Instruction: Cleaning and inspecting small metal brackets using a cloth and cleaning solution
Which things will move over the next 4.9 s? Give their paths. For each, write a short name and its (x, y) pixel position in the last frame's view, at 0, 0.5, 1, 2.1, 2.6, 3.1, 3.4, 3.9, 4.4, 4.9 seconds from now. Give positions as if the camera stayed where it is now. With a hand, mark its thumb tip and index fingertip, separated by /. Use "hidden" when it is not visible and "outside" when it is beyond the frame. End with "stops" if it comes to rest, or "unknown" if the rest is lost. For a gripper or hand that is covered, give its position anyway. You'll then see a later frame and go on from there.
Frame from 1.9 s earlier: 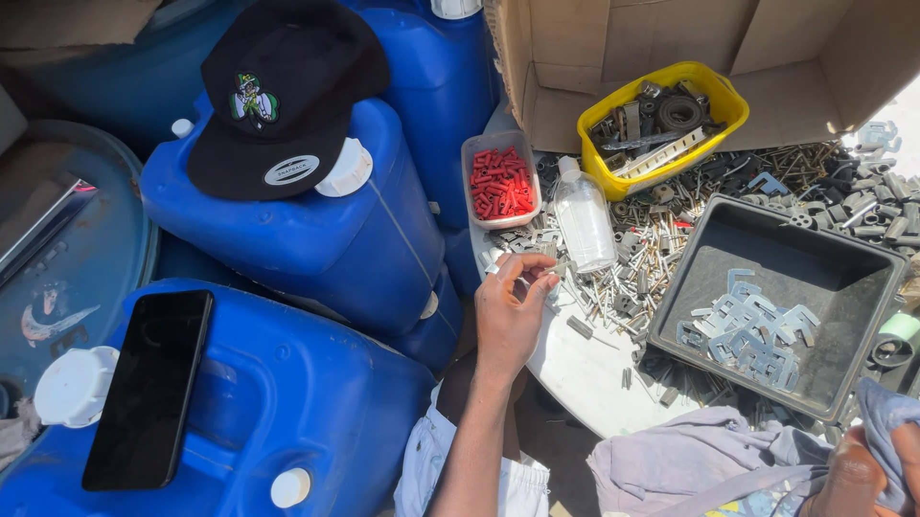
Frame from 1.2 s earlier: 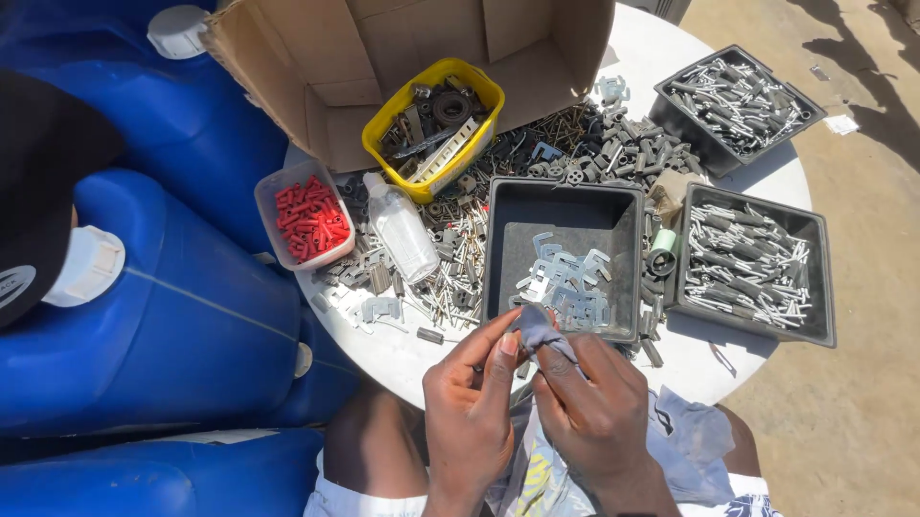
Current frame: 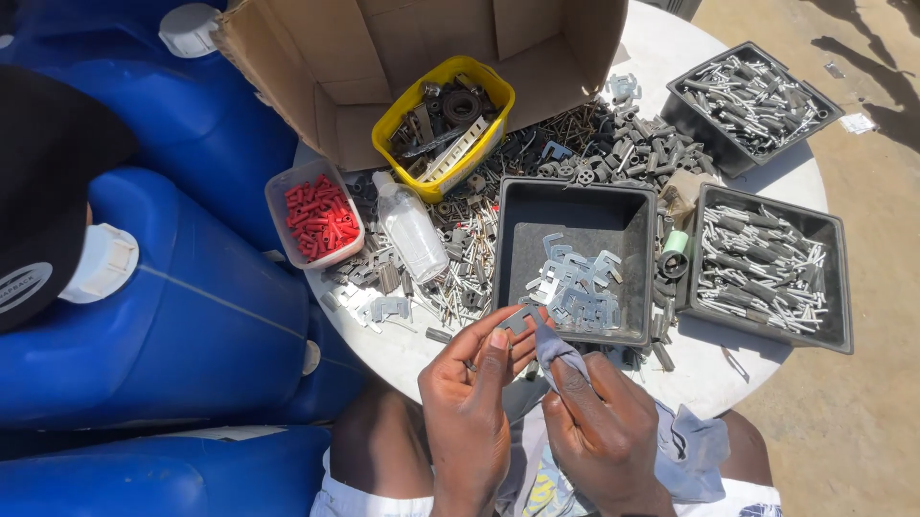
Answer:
blue-grey cleaning cloth: (555, 350) (550, 346) (571, 367) (562, 359) (559, 359) (562, 357) (533, 368) (589, 369) (636, 359) (626, 353)
small flat metal bracket: (519, 320) (559, 318) (531, 324) (545, 337) (543, 340) (531, 333) (535, 328) (518, 314) hidden hidden
left hand: (502, 330)/(522, 308) (522, 341)/(555, 305) (505, 317)/(523, 312) (519, 343)/(551, 315) (516, 346)/(553, 323) (505, 337)/(540, 314) (497, 340)/(541, 307) (509, 316)/(497, 313) (490, 262)/(490, 251) (390, 305)/(379, 298)
right hand: (570, 381)/(555, 369) (554, 371)/(543, 361) (581, 386)/(568, 376) (564, 375)/(553, 370) (567, 382)/(555, 377) (568, 380)/(553, 369) (548, 394)/(528, 380) (601, 393)/(587, 377) (625, 393)/(614, 382) (626, 375)/(623, 361)

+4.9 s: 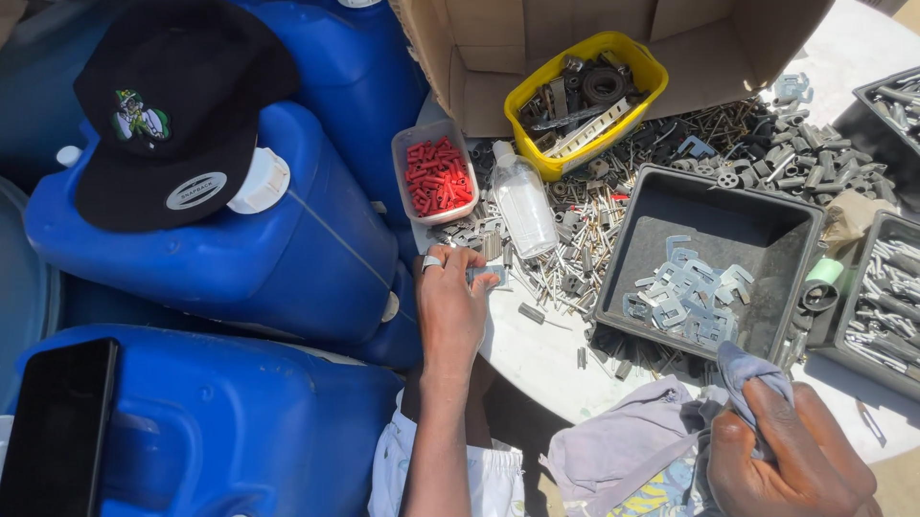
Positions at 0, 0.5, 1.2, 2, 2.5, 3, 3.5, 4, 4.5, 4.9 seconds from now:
blue-grey cleaning cloth: (750, 378) (749, 377) (697, 351) (675, 360) (673, 360) (702, 340) (700, 355) (680, 354) (655, 360) (648, 370)
small flat metal bracket: (489, 274) (485, 257) (707, 325) (694, 324) (694, 323) (679, 332) (676, 332) (693, 322) (671, 318) (658, 318)
left hand: (488, 275)/(480, 265) (494, 251)/(490, 251) (686, 348)/(713, 313) (666, 345)/(696, 321) (663, 347)/(691, 318) (667, 352)/(685, 315) (658, 348)/(681, 316) (665, 348)/(696, 316) (636, 336)/(668, 311) (629, 329)/(657, 317)
right hand: (746, 400)/(743, 386) (752, 413)/(746, 386) (692, 376)/(683, 368) (681, 392)/(662, 382) (683, 389)/(665, 382) (699, 370)/(687, 355) (699, 387)/(685, 373) (682, 379)/(664, 369) (657, 384)/(641, 373) (654, 399)/(639, 388)

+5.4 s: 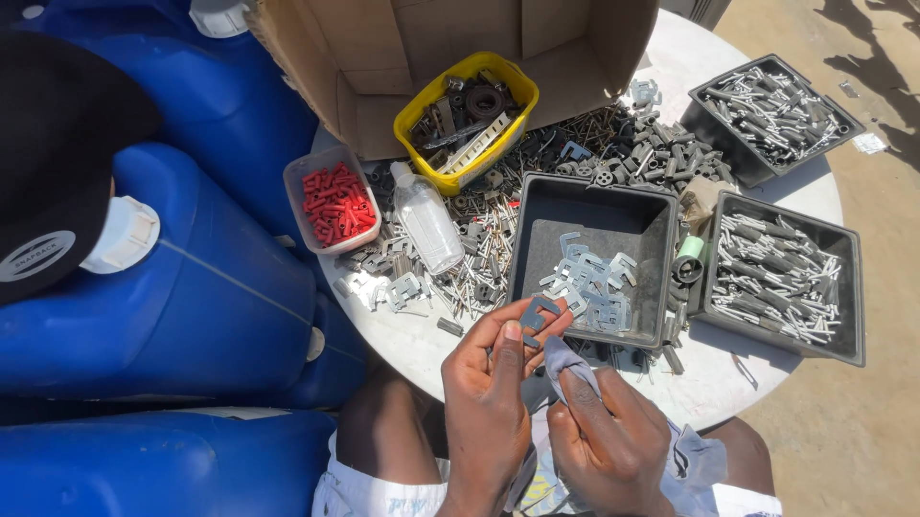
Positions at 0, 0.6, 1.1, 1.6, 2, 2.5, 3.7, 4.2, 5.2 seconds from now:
blue-grey cleaning cloth: (566, 363) (588, 356) (574, 347) (571, 351) (578, 340) (579, 345) (649, 362) (657, 353) (575, 344)
small flat metal bracket: (538, 314) (567, 328) (567, 327) (555, 322) (548, 328) (556, 327) hidden hidden hidden
small flat metal bracket: (402, 287) (402, 287) (402, 287) (402, 287) (402, 287) (402, 287) (402, 287) (408, 285) (567, 306)
left hand: (514, 323)/(543, 307) (556, 328)/(587, 311) (546, 336)/(578, 311) (530, 335)/(562, 307) (530, 338)/(558, 313) (541, 343)/(572, 319) (565, 268)/(585, 224) (408, 291)/(390, 280) (557, 335)/(589, 296)
right hand: (584, 391)/(562, 380) (585, 385)/(573, 362) (584, 372)/(564, 363) (579, 375)/(563, 366) (578, 367)/(566, 354) (581, 378)/(569, 369) (661, 391)/(659, 368) (657, 383)/(652, 361) (573, 380)/(565, 368)

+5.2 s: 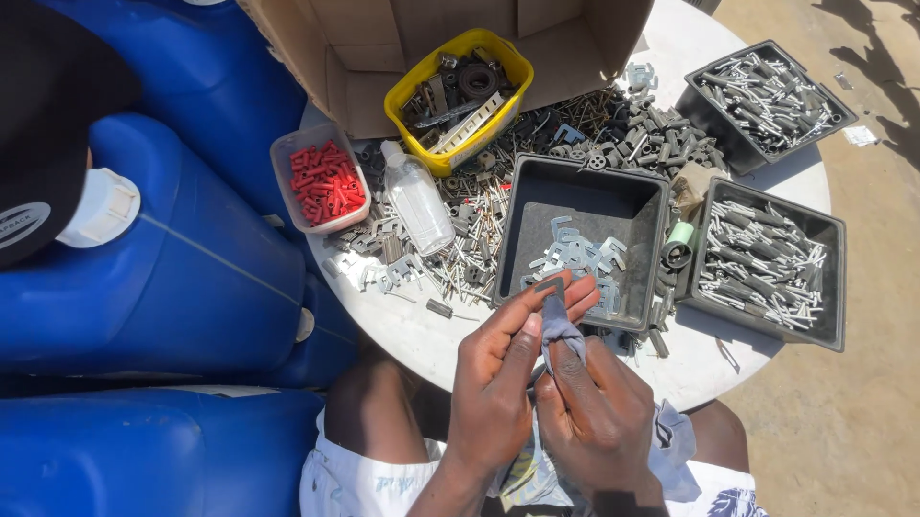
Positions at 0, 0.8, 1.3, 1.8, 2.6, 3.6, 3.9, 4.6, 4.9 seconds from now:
blue-grey cleaning cloth: (559, 327) (557, 327) (528, 353) (523, 354) (566, 332) (546, 361) (572, 354) (535, 348) (537, 355)
small flat metal bracket: (551, 289) (536, 293) (527, 299) (507, 302) (543, 313) (513, 308) (532, 308) (513, 304) (515, 305)
left hand: (541, 318)/(574, 279) (528, 320)/(556, 285) (505, 316)/(545, 280) (500, 301)/(532, 291) (536, 325)/(581, 312) (516, 307)/(533, 306) (538, 314)/(551, 297) (497, 313)/(553, 304) (501, 311)/(552, 297)
right hand: (557, 363)/(549, 352) (561, 351)/(549, 354) (531, 379)/(528, 388) (536, 377)/(523, 376) (577, 361)/(555, 347) (552, 391)/(546, 382) (566, 388)/(575, 351) (545, 371)/(534, 381) (552, 376)/(536, 382)

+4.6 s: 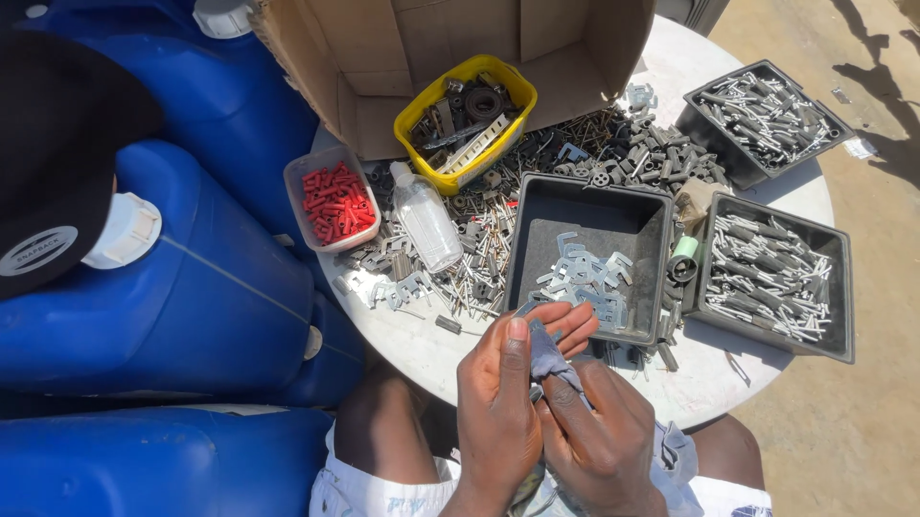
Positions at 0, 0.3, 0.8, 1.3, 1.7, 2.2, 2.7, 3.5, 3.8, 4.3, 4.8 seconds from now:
blue-grey cleaning cloth: (549, 356) (551, 363) (545, 371) (551, 367) (571, 341) (578, 355) (591, 334) (579, 352) (647, 349) (691, 337) (675, 338)
small flat metal bracket: (529, 312) (532, 313) (527, 322) (541, 323) (560, 313) (571, 323) (575, 319) (541, 322) (571, 279) hidden hidden
small flat metal bracket: hidden hidden hidden hidden hidden hidden hidden hidden hidden (402, 281) (399, 259)
left hand: (513, 321)/(567, 313) (516, 319)/(566, 306) (507, 321)/(557, 308) (524, 324)/(574, 314) (540, 339)/(593, 305) (563, 346)/(602, 307) (568, 339)/(602, 301) (527, 313)/(565, 311) (555, 290)/(565, 279) (410, 281)/(393, 265) (391, 264)/(393, 266)
right hand: (559, 379)/(548, 389) (566, 385)/(550, 390) (557, 395)/(543, 396) (568, 390)/(549, 397) (576, 375)/(560, 370) (585, 384)/(568, 368) (587, 358)/(578, 342) (589, 371)/(574, 366) (643, 381)/(639, 367) (678, 368)/(689, 343) (670, 368)/(668, 349)

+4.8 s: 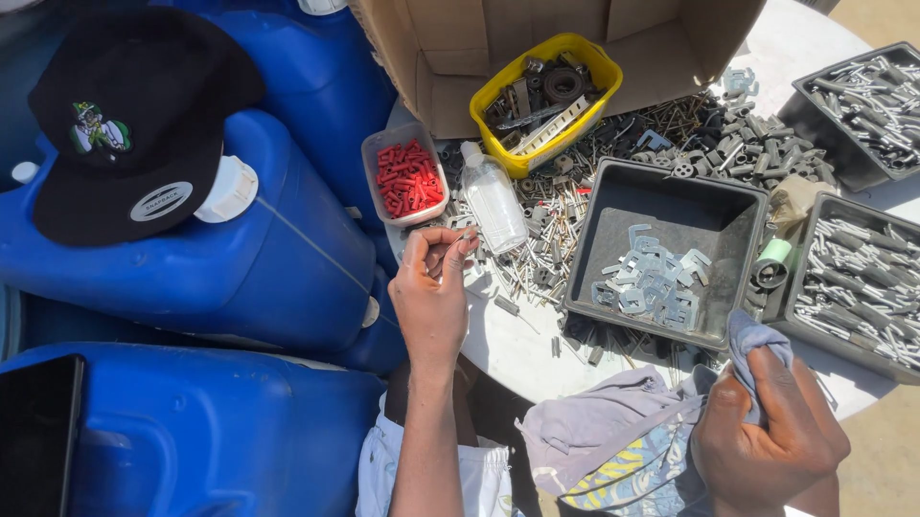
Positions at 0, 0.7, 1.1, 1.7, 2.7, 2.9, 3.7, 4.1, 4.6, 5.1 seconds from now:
blue-grey cleaning cloth: (755, 345) (657, 344) (647, 345) (676, 339) (660, 333) (668, 338) (611, 362) (682, 356) (696, 356) (682, 366)
small flat metal bracket: (466, 237) (679, 311) (665, 309) (647, 321) (657, 310) (676, 305) (619, 311) (633, 327) (639, 337) (649, 326)
left hand: (458, 241)/(460, 244) (644, 327)/(675, 300) (634, 323)/(663, 301) (637, 335)/(652, 303) (637, 335)/(654, 300) (639, 348)/(670, 303) (598, 318)/(616, 294) (615, 314)/(625, 311) (631, 324)/(641, 309) (655, 330)/(636, 318)
right hand: (745, 376)/(744, 356) (664, 369)/(644, 355) (655, 375)/(637, 360) (675, 370)/(662, 358) (653, 365)/(646, 356) (676, 369)/(656, 361) (607, 381)/(607, 380) (672, 387)/(666, 363) (679, 384)/(681, 361) (663, 394)/(656, 366)

